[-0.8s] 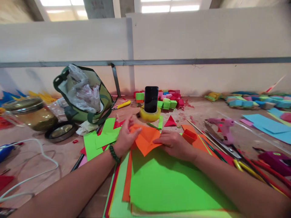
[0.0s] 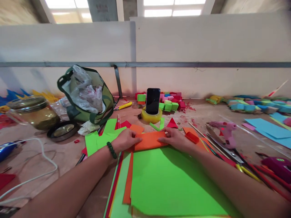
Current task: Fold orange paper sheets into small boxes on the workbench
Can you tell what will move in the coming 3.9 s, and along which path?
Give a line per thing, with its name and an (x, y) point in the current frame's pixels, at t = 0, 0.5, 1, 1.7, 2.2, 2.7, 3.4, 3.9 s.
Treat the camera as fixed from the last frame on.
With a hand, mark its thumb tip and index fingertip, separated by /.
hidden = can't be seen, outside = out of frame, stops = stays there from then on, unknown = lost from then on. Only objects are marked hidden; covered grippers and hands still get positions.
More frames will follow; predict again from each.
orange square paper sheet: (150, 140) (148, 141) (153, 134) (154, 133) (153, 133) (153, 133) (153, 134) (153, 148)
left hand: (143, 140)/(134, 143) (139, 142)/(137, 141) (147, 132)/(142, 133) (146, 130)/(142, 132) (146, 129)/(142, 132) unknown
right hand: (157, 139)/(160, 136) (156, 139)/(155, 129) (160, 130)/(162, 122) (163, 129)/(165, 123) (163, 129)/(165, 125) (163, 129)/(165, 125) (162, 129)/(166, 128) (162, 143)/(161, 134)

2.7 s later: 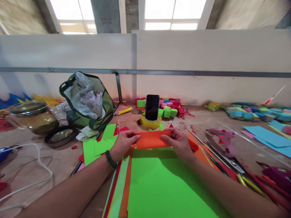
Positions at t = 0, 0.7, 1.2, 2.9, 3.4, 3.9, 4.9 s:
orange square paper sheet: (151, 140) (152, 141) (152, 155) stops
right hand: (162, 135)/(164, 132) (161, 136)/(164, 135) (161, 150)/(160, 140) (175, 168)/(169, 169) (160, 172)/(157, 171) (182, 169)/(179, 173) (179, 177)/(170, 172)

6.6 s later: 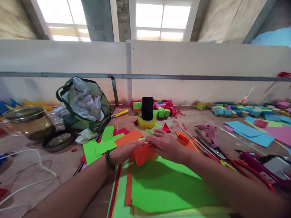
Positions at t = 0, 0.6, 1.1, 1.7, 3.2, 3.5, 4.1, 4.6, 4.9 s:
orange square paper sheet: (144, 153) (152, 142) (162, 165) (164, 158) (160, 150) (158, 145) stops
right hand: (150, 144)/(146, 143) (167, 148)/(160, 150) (176, 165)/(173, 172) (175, 170)/(172, 166) (167, 150)/(167, 140) (168, 144)/(170, 141) (170, 142)/(172, 144) (170, 142)/(174, 145) (171, 142)/(174, 145)

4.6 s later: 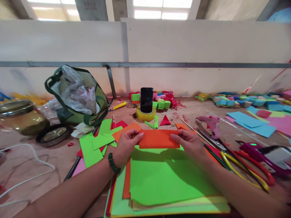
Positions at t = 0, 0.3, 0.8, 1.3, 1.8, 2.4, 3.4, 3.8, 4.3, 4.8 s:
orange square paper sheet: (159, 139) (158, 139) (159, 139) (158, 140) (159, 140) (155, 152) (152, 151) (154, 151) (157, 154) (153, 154)
left hand: (147, 134)/(141, 136) (146, 134)/(141, 136) (147, 134)/(141, 135) (146, 134)/(141, 136) (147, 136)/(142, 137) (139, 147)/(137, 149) (144, 158)/(152, 165) (144, 161)/(151, 166) (145, 169)/(156, 164) (139, 176)/(147, 169)
right hand: (170, 135)/(174, 137) (171, 135)/(174, 137) (171, 135)/(174, 138) (171, 135)/(174, 138) (171, 135)/(173, 139) (164, 148)/(164, 143) (160, 158)/(152, 163) (160, 169)/(161, 172) (179, 167)/(173, 172) (172, 167)/(167, 171)

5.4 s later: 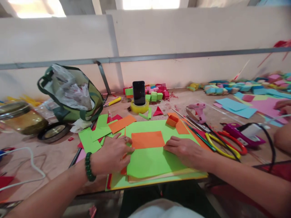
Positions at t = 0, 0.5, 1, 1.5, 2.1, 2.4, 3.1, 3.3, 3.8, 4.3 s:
orange square paper sheet: (147, 140) (146, 142) (144, 141) (142, 134) (142, 134) (141, 132) (144, 136) (144, 137) (146, 139) (146, 140)
left hand: (130, 153)/(134, 153) (141, 146)/(140, 134) (145, 145)/(142, 133) (138, 129)/(141, 124) (136, 125)/(135, 127) (136, 125)/(134, 125) (128, 142)/(144, 133) (126, 142)/(142, 140) (131, 146)/(137, 145) (138, 141)/(137, 143)
right hand: (173, 150)/(166, 153) (162, 146)/(158, 147) (152, 144)/(149, 129) (152, 133)/(149, 135) (156, 130)/(150, 131) (153, 134)/(146, 135) (161, 136)/(152, 137) (163, 138)/(152, 136) (150, 133)/(158, 136) (151, 142)/(149, 139)

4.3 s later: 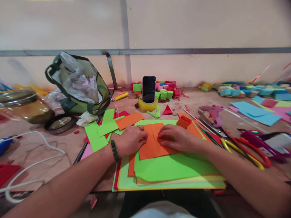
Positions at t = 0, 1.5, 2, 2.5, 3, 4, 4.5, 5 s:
orange square paper sheet: (156, 140) (152, 131) (153, 130) (151, 132) (153, 141) (155, 135) (159, 134) (154, 130)
left hand: (147, 141)/(145, 142) (142, 132)/(138, 118) (147, 137)/(152, 141) (137, 131)/(140, 129) (146, 132)/(146, 132) (150, 135)/(153, 133) (155, 140)/(158, 127) (148, 134)/(154, 127)
right hand: (162, 143)/(158, 140) (162, 132)/(163, 118) (162, 141)/(156, 142) (172, 135)/(166, 140) (162, 138)/(162, 121) (166, 129)/(164, 119) (171, 130)/(168, 132) (169, 127)/(166, 118)

